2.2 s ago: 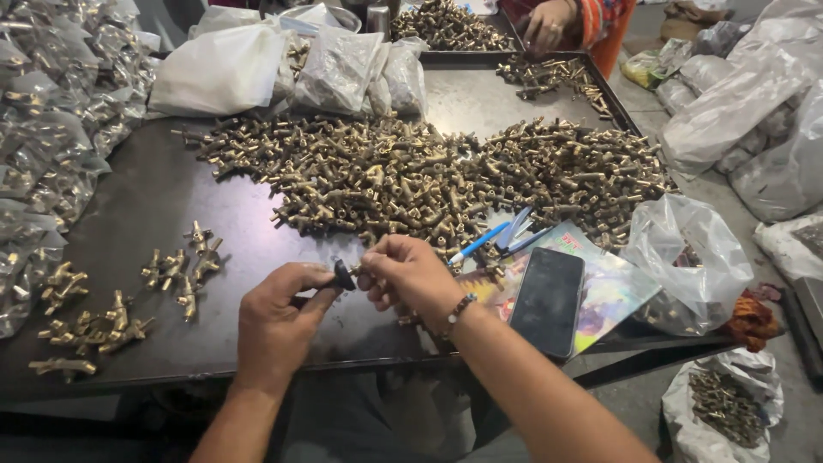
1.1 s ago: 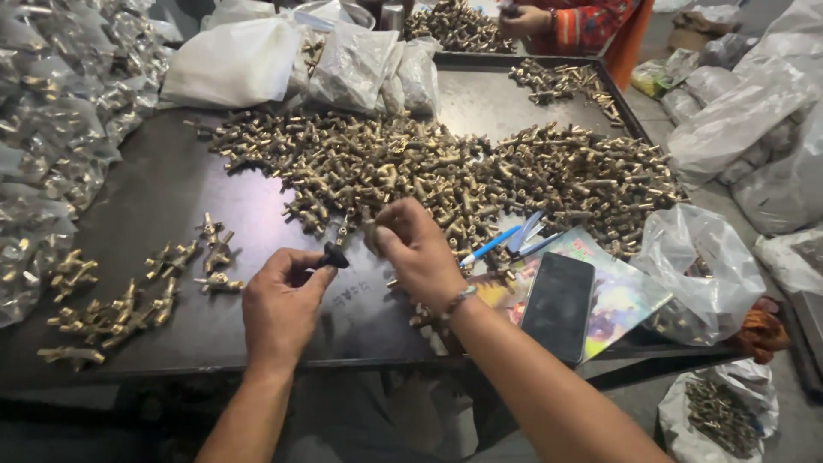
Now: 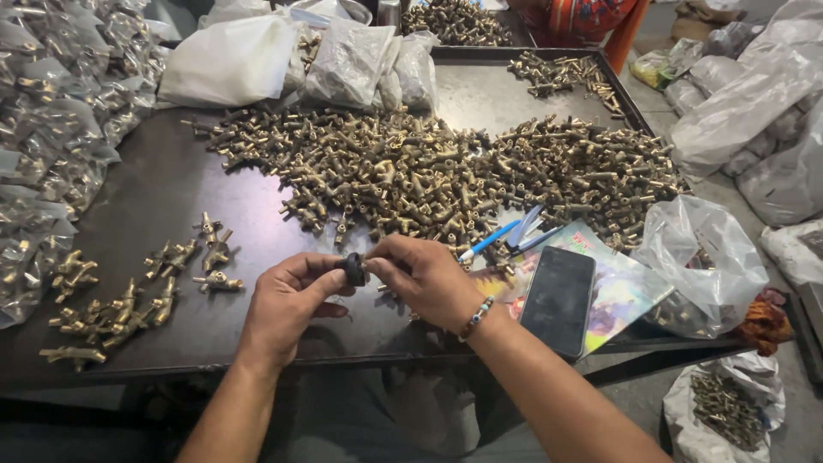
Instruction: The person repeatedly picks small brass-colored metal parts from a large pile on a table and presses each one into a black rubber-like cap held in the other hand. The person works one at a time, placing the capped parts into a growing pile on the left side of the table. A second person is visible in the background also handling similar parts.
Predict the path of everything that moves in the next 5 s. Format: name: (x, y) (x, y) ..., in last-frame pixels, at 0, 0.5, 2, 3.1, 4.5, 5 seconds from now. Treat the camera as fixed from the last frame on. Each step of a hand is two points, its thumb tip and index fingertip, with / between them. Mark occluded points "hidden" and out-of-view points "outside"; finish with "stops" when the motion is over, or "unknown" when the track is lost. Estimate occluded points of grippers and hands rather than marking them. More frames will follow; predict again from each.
black knob-shaped cap tool: (354, 269) (350, 262) (362, 268) (366, 281) (360, 263) (363, 266)
brass valve part: (368, 266) (376, 207) (188, 321) stops
brass valve part: hidden hidden (381, 266) (206, 252) hidden hidden
left hand: (340, 276)/(347, 267) (340, 275)/(334, 264) (350, 279)/(348, 263) (356, 294)/(351, 281) (348, 274)/(345, 260) (351, 278)/(349, 262)
right hand: (371, 265)/(372, 265) (379, 206)/(380, 225) (391, 260)/(386, 273) (322, 192)/(335, 178) (389, 248)/(382, 261) (383, 249)/(382, 254)

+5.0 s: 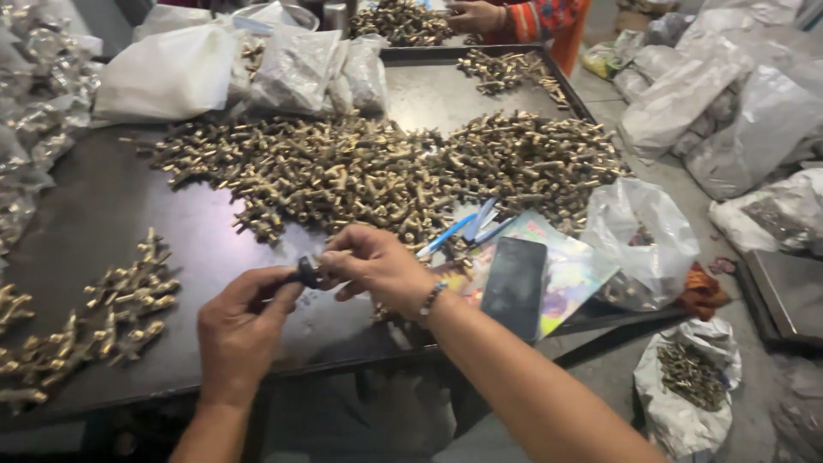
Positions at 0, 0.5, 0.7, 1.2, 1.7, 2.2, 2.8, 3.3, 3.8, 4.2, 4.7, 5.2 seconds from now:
black knob-shaped cap tool: (307, 273) (308, 283) (309, 275) (282, 261) (298, 283) (291, 271) (293, 269) (282, 266) (285, 266) (293, 267) (299, 261) (285, 266)
brass valve part: hidden hidden hidden hidden hidden (320, 266) (327, 282) (318, 281) (316, 263) (315, 266) (321, 259) (168, 326)
left hand: (296, 285)/(292, 270) (291, 288)/(300, 283) (304, 291)/(298, 277) (281, 278)/(272, 280) (294, 295)/(285, 294) (286, 287)/(278, 283) (284, 280)/(277, 270) (274, 277)/(267, 268) (269, 274)/(267, 263) (280, 276)/(279, 261) (287, 271)/(280, 256) (278, 274)/(265, 267)
right hand: (327, 254)/(328, 260) (322, 272)/(324, 264) (313, 251)/(322, 259) (266, 191)/(283, 203) (335, 248)/(327, 238) (319, 274)/(322, 255) (325, 300)/(335, 269) (313, 287)/(333, 277) (323, 261)/(323, 250) (317, 266)/(312, 256) (315, 245)/(314, 250) (304, 196)/(295, 181)

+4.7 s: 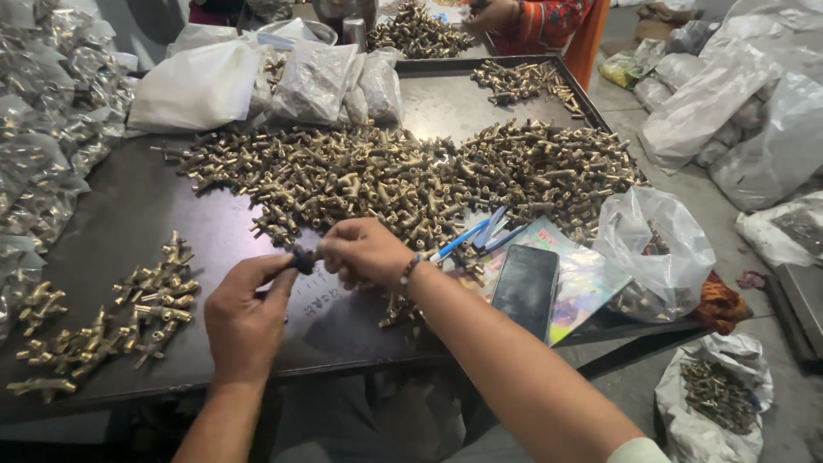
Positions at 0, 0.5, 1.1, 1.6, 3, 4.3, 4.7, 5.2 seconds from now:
black knob-shaped cap tool: (304, 260) (292, 265) (303, 262) (314, 264) (266, 256) (303, 258) (310, 270) (314, 263)
brass valve part: (320, 256) (173, 309) (173, 309) (173, 309) hidden hidden hidden hidden
brass valve part: hidden (350, 268) (346, 269) (333, 263) hidden hidden hidden hidden
brass valve part: hidden hidden hidden hidden (271, 230) (326, 251) (327, 262) (358, 205)
left hand: (292, 269)/(285, 254) (285, 272)/(274, 266) (290, 271)/(287, 261) (302, 272)/(301, 259) (263, 268)/(252, 267) (296, 272)/(288, 257) (295, 274)/(302, 266) (308, 278)/(303, 268)
right hand: (320, 245)/(319, 250) (308, 198)/(301, 183) (347, 278)/(362, 267) (341, 268)/(339, 256) (275, 242)/(278, 229) (339, 244)/(332, 248) (329, 262)/(324, 259) (342, 204)/(340, 220)

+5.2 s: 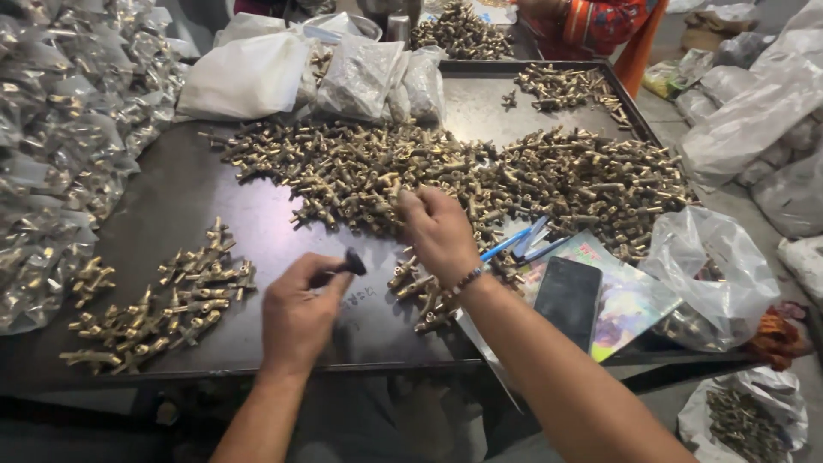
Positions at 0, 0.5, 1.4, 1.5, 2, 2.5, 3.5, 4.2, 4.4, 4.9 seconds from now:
black knob-shaped cap tool: (354, 262) (352, 273) (350, 288) (352, 288) (375, 311) (378, 311) (352, 302) (383, 272) (368, 279) (355, 272)
handful of brass valve parts: (337, 216) (307, 218) (378, 252) (376, 252) (393, 267) (393, 267) (393, 267) hidden hidden hidden
brass valve part: hidden hidden hidden hidden (383, 224) (421, 242) (406, 256) (399, 265) (387, 270) (345, 217)
left hand: (346, 277)/(342, 266) (347, 284)/(334, 277) (342, 279)/(331, 278) (346, 282)/(338, 273) (357, 290)/(353, 276) (385, 329)/(377, 290) (347, 308)/(343, 289) (371, 280)/(371, 266) (350, 276)/(357, 274) (350, 280)/(343, 269)
right hand: (384, 205)/(380, 220) (301, 223)/(287, 189) (383, 285)/(379, 272) (384, 282)/(380, 271) (393, 242)/(392, 226) (427, 233)/(419, 242) (410, 257)/(402, 253) (406, 269)/(398, 259) (393, 280)/(387, 266) (374, 214)/(373, 207)

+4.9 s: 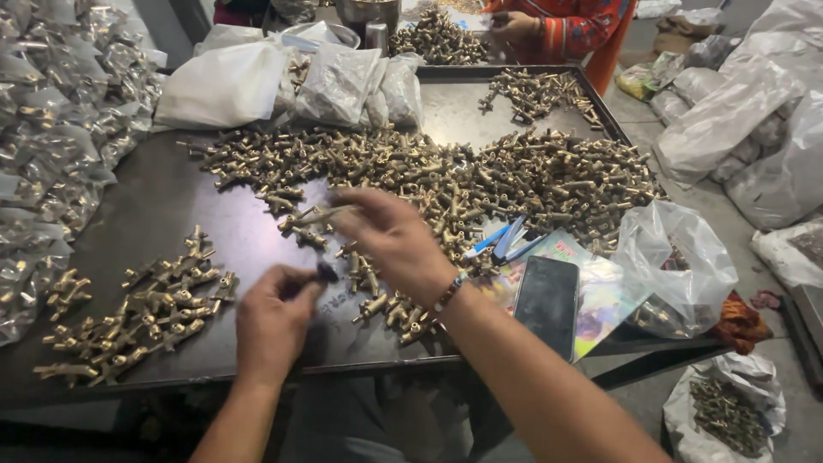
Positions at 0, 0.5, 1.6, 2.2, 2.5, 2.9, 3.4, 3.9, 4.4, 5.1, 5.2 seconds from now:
black knob-shaped cap tool: (327, 271) (332, 278) (345, 292) (341, 286) (324, 283) (322, 278) (317, 272) (327, 273) (329, 280) stops
brass valve part: (315, 216) (183, 348) stops
brass valve part: hidden (369, 302) (360, 285) (292, 223) (197, 327) stops
brass valve part: hidden hidden hidden hidden hidden (338, 248) (333, 255) (351, 263) (348, 272) hidden hidden
left hand: (321, 279)/(314, 269) (324, 289)/(315, 283) (331, 297)/(335, 288) (325, 294)/(321, 286) (315, 294)/(308, 290) (315, 289)/(307, 283) (310, 283)/(304, 275) (319, 284)/(313, 270) (314, 287)/(320, 279) (321, 291)/(314, 288) (319, 292)/(311, 291)
right hand: (340, 212)/(341, 206) (376, 312)/(369, 300) (364, 299)/(358, 283) (331, 222)/(331, 221) (355, 274)/(338, 266) (353, 275)/(345, 263) (342, 267)/(341, 252) (362, 269)/(351, 257) (354, 277)/(348, 268) (328, 249)/(340, 239) (349, 273)/(374, 271)

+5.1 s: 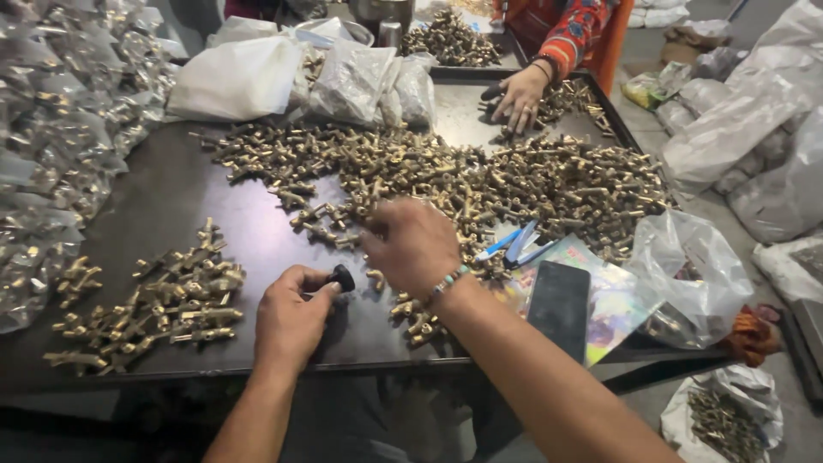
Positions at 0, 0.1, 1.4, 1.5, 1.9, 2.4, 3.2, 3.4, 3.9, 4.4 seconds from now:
black knob-shaped cap tool: (342, 278) (343, 275) (354, 274) (358, 275) (359, 288) (345, 271) stops
brass valve part: hidden (378, 258) (370, 268) (373, 268) (261, 248) hidden hidden hidden hidden hidden
brass valve part: hidden hidden hidden hidden hidden (359, 214) (366, 255) (371, 263) (364, 258) (293, 230)
left hand: (336, 283)/(328, 280) (334, 284)/(325, 283) (341, 285)/(343, 275) (347, 286)/(344, 273) (349, 298)/(341, 284) (339, 283)/(329, 276) (337, 275)/(335, 265) (343, 280)/(341, 265) (337, 280)/(337, 269) (339, 281)/(326, 276)
right hand: (348, 241)/(359, 232) (365, 266)/(389, 265) (375, 277)/(372, 266) (376, 268)/(376, 261) (345, 211)/(340, 179) (357, 222)/(365, 218) (376, 256)/(372, 261) (374, 264)/(370, 267) (360, 260)/(369, 272) (326, 221)/(326, 205)

